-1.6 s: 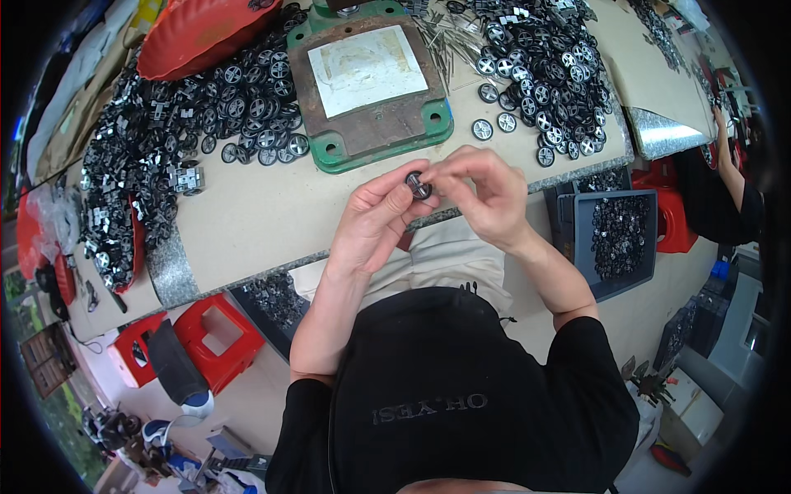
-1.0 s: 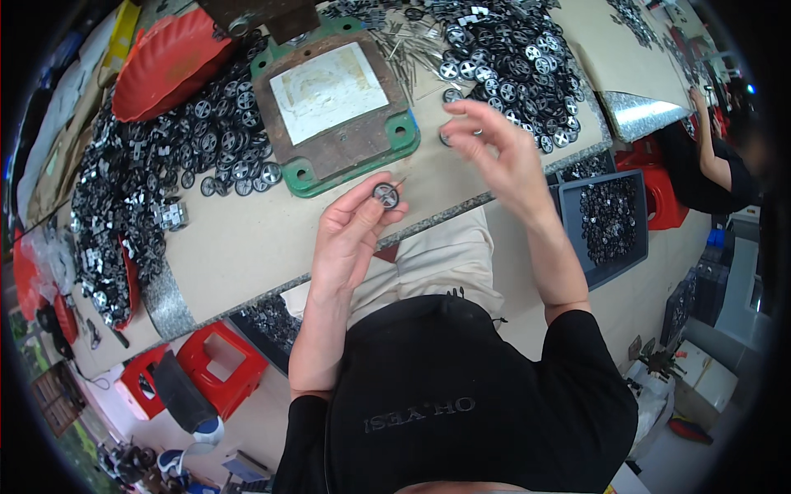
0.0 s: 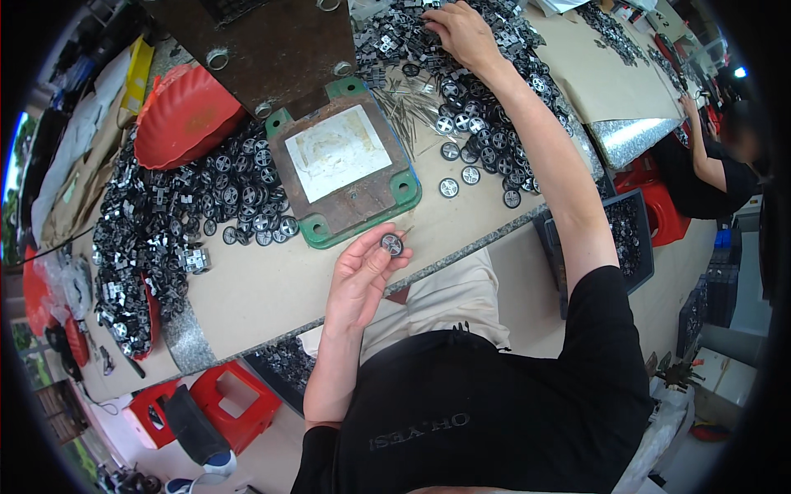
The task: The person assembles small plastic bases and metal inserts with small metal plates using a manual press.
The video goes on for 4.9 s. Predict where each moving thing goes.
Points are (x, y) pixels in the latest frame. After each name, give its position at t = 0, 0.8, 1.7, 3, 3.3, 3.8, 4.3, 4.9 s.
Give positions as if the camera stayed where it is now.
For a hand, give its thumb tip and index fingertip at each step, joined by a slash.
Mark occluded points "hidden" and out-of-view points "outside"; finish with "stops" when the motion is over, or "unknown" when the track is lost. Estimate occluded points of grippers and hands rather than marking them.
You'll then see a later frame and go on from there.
black toy wheel with silver spokes: (392, 241) (397, 236) (380, 237) (384, 258) (387, 253) (397, 254) stops
small plastic base with metal plates: hidden (422, 202) (415, 193) (391, 242) (393, 237) (404, 237) (402, 238) (396, 231)
black toy wheel with silver spokes: (449, 188) hidden hidden (447, 186) (448, 187) (424, 221) (422, 219) (415, 212)
right hand: (431, 23)/(428, 13) (433, 197)/(412, 186) (424, 206)/(410, 174) (448, 205)/(443, 186) (451, 194)/(443, 177) (428, 223)/(408, 207) (430, 235)/(404, 206) (414, 228)/(403, 222)

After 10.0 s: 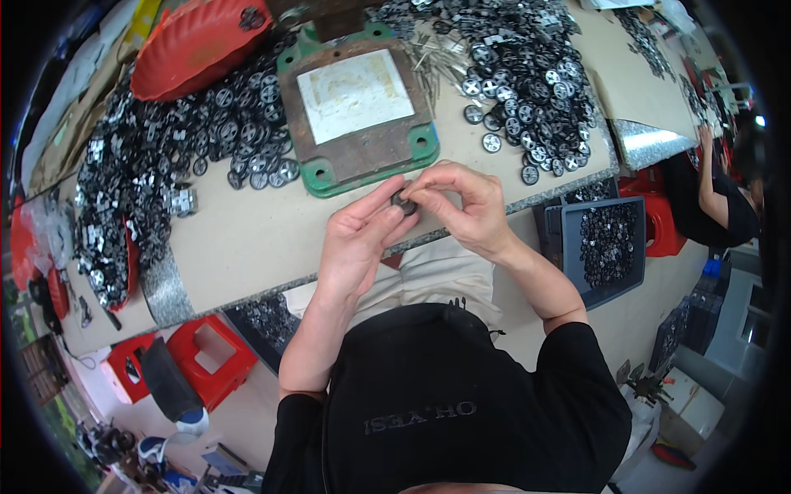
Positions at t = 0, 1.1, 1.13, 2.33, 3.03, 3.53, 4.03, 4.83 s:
black toy wheel with silver spokes: (404, 201) (395, 202) (395, 202) (388, 188) (388, 189) (389, 190) (398, 193) (394, 196)
thin metal axle: (409, 189) (414, 193) (414, 193) (409, 174) (412, 174) (411, 179) (425, 176) hidden
small plastic base with metal plates: hidden (420, 24) (425, 32) (435, 144) (434, 143) (438, 155) (413, 179) (406, 182)
left hand: (393, 208)/(399, 178) (385, 207)/(395, 179) (385, 207)/(395, 179) (395, 200)/(385, 168) (395, 201)/(385, 169) (389, 197)/(386, 170) (404, 206)/(394, 174) (384, 194)/(393, 168)
right hand: (416, 197)/(414, 186) (432, 25)/(426, 14) (435, 28)/(429, 16) (445, 161)/(435, 137) (445, 156)/(433, 139) (439, 168)/(430, 145) (416, 193)/(410, 175) (473, 119)/(469, 109)

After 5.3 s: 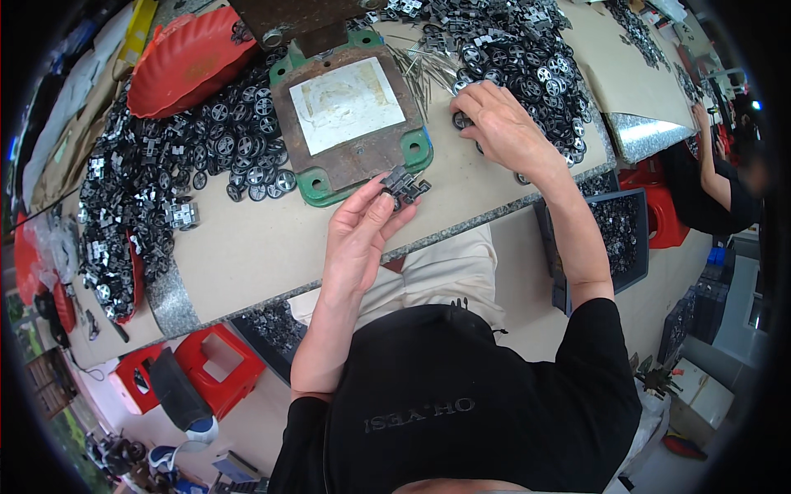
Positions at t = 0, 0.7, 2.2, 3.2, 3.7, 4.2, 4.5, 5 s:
black toy wheel with silver spokes: hidden hidden (342, 111) (342, 94) (343, 102) hidden hidden hidden
small plastic base with metal plates: (402, 186) (402, 184) (328, 102) (328, 87) (334, 95) (132, 119) hidden hidden
black toy wheel with silver spokes: (461, 120) (424, 169) (334, 90) (332, 74) (334, 85) (134, 113) hidden hidden
right hand: (471, 130)/(457, 105) (434, 175)/(411, 156) (418, 147)/(410, 105) unknown

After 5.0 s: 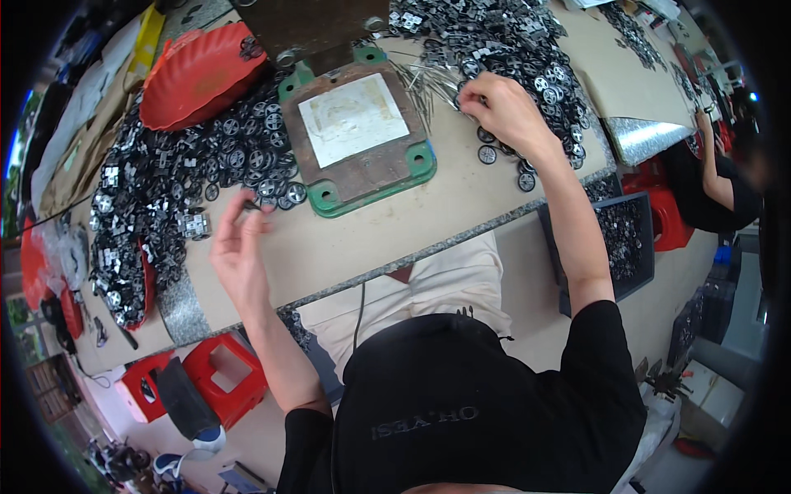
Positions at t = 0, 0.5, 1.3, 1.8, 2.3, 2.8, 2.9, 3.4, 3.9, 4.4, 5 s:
black toy wheel with silver spokes: (251, 205) (390, 227) (406, 209) (408, 212) (403, 215) (406, 213) (406, 214) (406, 213) (406, 204) (397, 204) (395, 208)
thin metal axle: hidden hidden (411, 193) (414, 208) (419, 205) (422, 203) (424, 204) (423, 202) (426, 192) (419, 191) (413, 199)
small plastic base with metal plates: hidden hidden hidden hidden hidden hidden (439, 50) (445, 60) (446, 162) (444, 160) (435, 176)
left hand: (261, 212)/(250, 192) (386, 234)/(390, 208) (394, 215)/(403, 188) (398, 217)/(403, 189) (389, 218)/(400, 194) (393, 216)/(404, 192) (395, 216)/(405, 193) (395, 217)/(404, 193) (406, 213)/(401, 184) (405, 214)/(392, 188) (400, 219)/(390, 194)
right hand: (469, 106)/(469, 98) (447, 98)/(453, 94) (420, 198)/(415, 186) (423, 212)/(419, 194) (493, 88)/(496, 85) (426, 56)/(439, 48) (435, 60)/(432, 46) (445, 76)/(443, 56) (448, 182)/(440, 166) (444, 182)/(439, 167) (432, 196)/(430, 178)

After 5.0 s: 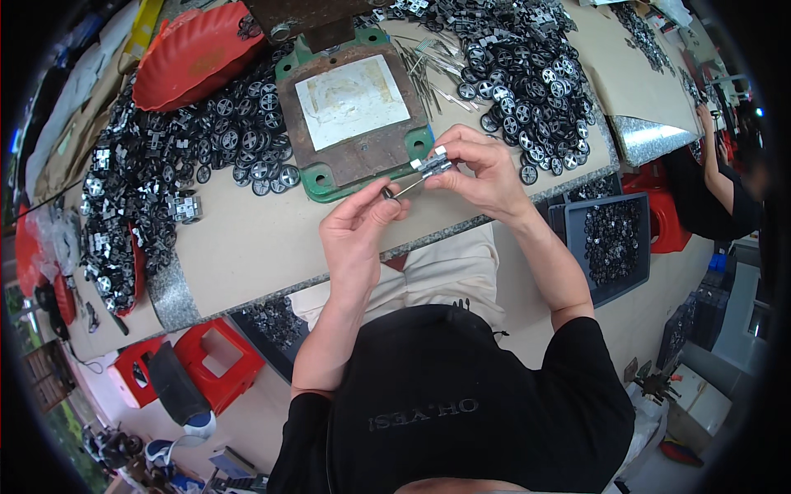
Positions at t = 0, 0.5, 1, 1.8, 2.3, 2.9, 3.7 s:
black toy wheel with silver spokes: (389, 195) (392, 202) (396, 196) (394, 206) (398, 207) stops
thin metal axle: (409, 186) (409, 193) (431, 186) (420, 185) stops
small plastic base with metal plates: (433, 163) (429, 169) (410, 186) stops
black toy wheel with silver spokes: (490, 144) (490, 144) (490, 144) (475, 147) (461, 150) (439, 176) (433, 175)
left hand: (395, 207)/(385, 181) (399, 213)/(388, 183) (400, 210)/(390, 181) (378, 199)/(393, 178) (385, 198)/(398, 178) (390, 199)/(402, 178) (386, 204)/(395, 181)
right hand: (429, 184)/(428, 165) (427, 195)/(424, 180) (411, 208)/(416, 191) (481, 154)/(478, 142) (465, 171)/(452, 143) (445, 197)/(430, 161) (433, 195)/(417, 161)

